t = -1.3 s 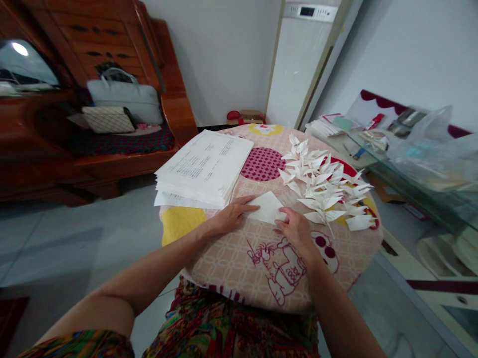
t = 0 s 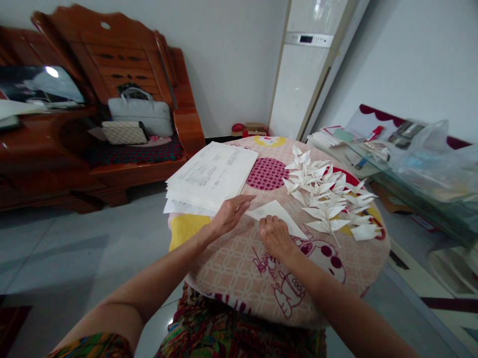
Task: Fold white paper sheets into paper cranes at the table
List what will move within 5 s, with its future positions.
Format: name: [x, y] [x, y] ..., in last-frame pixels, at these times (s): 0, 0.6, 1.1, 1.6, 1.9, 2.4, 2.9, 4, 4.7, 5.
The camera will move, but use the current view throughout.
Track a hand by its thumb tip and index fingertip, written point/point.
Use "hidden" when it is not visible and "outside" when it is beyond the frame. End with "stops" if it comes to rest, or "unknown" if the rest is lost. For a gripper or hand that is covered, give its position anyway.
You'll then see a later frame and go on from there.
white square paper sheet: [277, 215] [269, 238] [271, 230] [274, 224] [275, 227] [275, 227] [271, 225] [279, 243] [281, 248] [282, 249]
left hand: [249, 204]/[256, 199] [248, 238]/[268, 218] [259, 242]/[267, 242] [265, 224]/[266, 221] [267, 225]/[272, 219] [267, 225]/[274, 220] [261, 211]/[265, 214] [262, 239]/[265, 220] [270, 262]/[273, 235] [273, 266]/[277, 238]
right hand: [266, 226]/[263, 226] [286, 239]/[277, 236] [280, 246]/[273, 245] [280, 234]/[281, 219] [280, 235]/[278, 226] [280, 238]/[280, 221] [281, 242]/[280, 241] [291, 261]/[294, 261] [291, 267]/[292, 265] [292, 266]/[293, 265]

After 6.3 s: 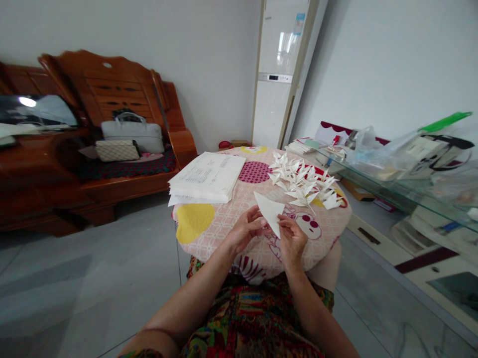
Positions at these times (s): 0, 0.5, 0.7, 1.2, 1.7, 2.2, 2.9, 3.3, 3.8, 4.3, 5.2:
white square paper sheet: [271, 210] [272, 209] [271, 212] [260, 217] [271, 214] [264, 222] [265, 223] [264, 219] [262, 209] [262, 213] [262, 213]
left hand: [269, 222]/[270, 206] [270, 222]/[271, 206] [270, 225]/[271, 206] [259, 216]/[260, 211] [261, 219]/[261, 204] [244, 221]/[242, 196] [265, 232]/[271, 221] [263, 232]/[269, 224] [247, 211]/[239, 217] [246, 211]/[252, 205] [245, 210]/[251, 207]
right hand: [278, 224]/[279, 226] [278, 224]/[279, 224] [279, 224]/[279, 224] [274, 227]/[270, 225] [274, 220]/[274, 218] [280, 225]/[291, 206] [288, 235]/[273, 221] [280, 232]/[268, 228] [277, 214]/[276, 215] [277, 215]/[272, 212] [277, 213]/[272, 212]

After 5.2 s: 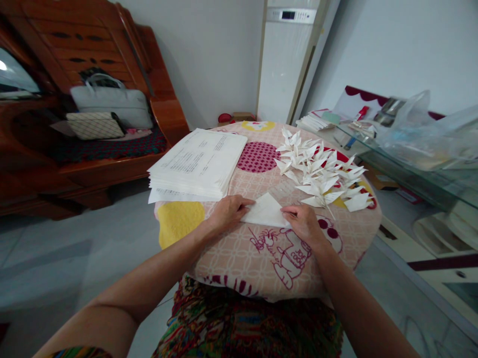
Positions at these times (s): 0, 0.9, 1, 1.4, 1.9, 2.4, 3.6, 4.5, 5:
left hand: [245, 208]/[253, 203] [245, 208]/[253, 202] [246, 208]/[253, 203] [250, 216]/[268, 210] [265, 214]/[269, 207] [265, 214]/[269, 206] [265, 222]/[269, 204] [264, 222]/[268, 205] [241, 220]/[252, 204]
right hand: [285, 214]/[279, 210] [285, 213]/[279, 209] [285, 213]/[279, 209] [285, 213]/[279, 209] [288, 210]/[283, 209] [290, 213]/[285, 209] [285, 225]/[280, 226] [273, 223]/[271, 219] [273, 223]/[271, 220]

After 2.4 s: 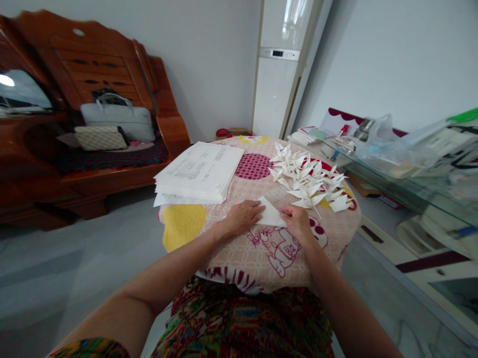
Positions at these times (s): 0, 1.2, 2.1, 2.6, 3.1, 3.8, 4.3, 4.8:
white square paper sheet: [269, 213] [267, 213] [263, 209] [257, 212] [255, 212] [261, 212] [262, 211] [265, 203]
left hand: [260, 216]/[264, 209] [260, 223]/[264, 207] [259, 223]/[263, 208] [239, 221]/[249, 207] [220, 220]/[240, 207] [243, 221]/[247, 205] [242, 221]/[245, 198] [243, 212]/[239, 212]
right hand: [282, 215]/[278, 211] [278, 225]/[274, 226] [268, 223]/[265, 220] [268, 224]/[266, 220] [268, 223]/[266, 220] [276, 222]/[275, 212] [279, 223]/[276, 213] [291, 220]/[291, 210]

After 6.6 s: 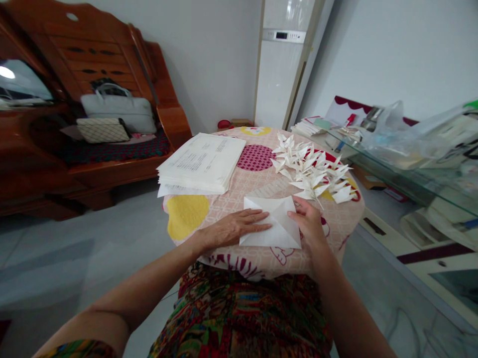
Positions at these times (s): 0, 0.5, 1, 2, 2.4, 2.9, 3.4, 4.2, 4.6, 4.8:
white square paper sheet: [270, 222] [268, 218] [268, 220] [266, 208] stops
left hand: [250, 236]/[272, 229] [246, 230]/[271, 221] [245, 238]/[270, 223] [250, 215]/[244, 218] [247, 199]/[241, 206] [246, 199]/[242, 202] stops
right hand: [288, 213]/[292, 197] [299, 231]/[285, 221] [297, 233]/[280, 224] [286, 218]/[282, 217] [285, 206]/[286, 211] stops

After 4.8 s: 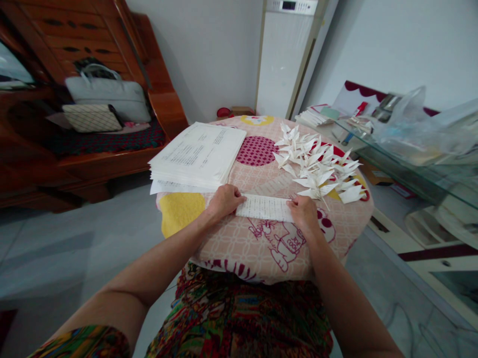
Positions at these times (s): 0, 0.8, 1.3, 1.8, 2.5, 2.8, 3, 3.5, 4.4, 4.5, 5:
left hand: [243, 198]/[240, 202] [244, 198]/[256, 196] [256, 212]/[269, 210] [256, 215]/[270, 211] [256, 215]/[269, 210] [260, 217]/[267, 203] [261, 216]/[267, 202] [242, 215]/[254, 200] [234, 199]/[245, 183] stops
right hand: [289, 202]/[289, 207] [289, 200]/[291, 202] [292, 199]/[293, 200] [275, 213]/[271, 215] [296, 221]/[293, 223] [277, 214]/[275, 215] [272, 218]/[271, 217] [280, 219]/[280, 220] [271, 198]/[262, 188] [271, 198]/[261, 188] [272, 200]/[264, 201]

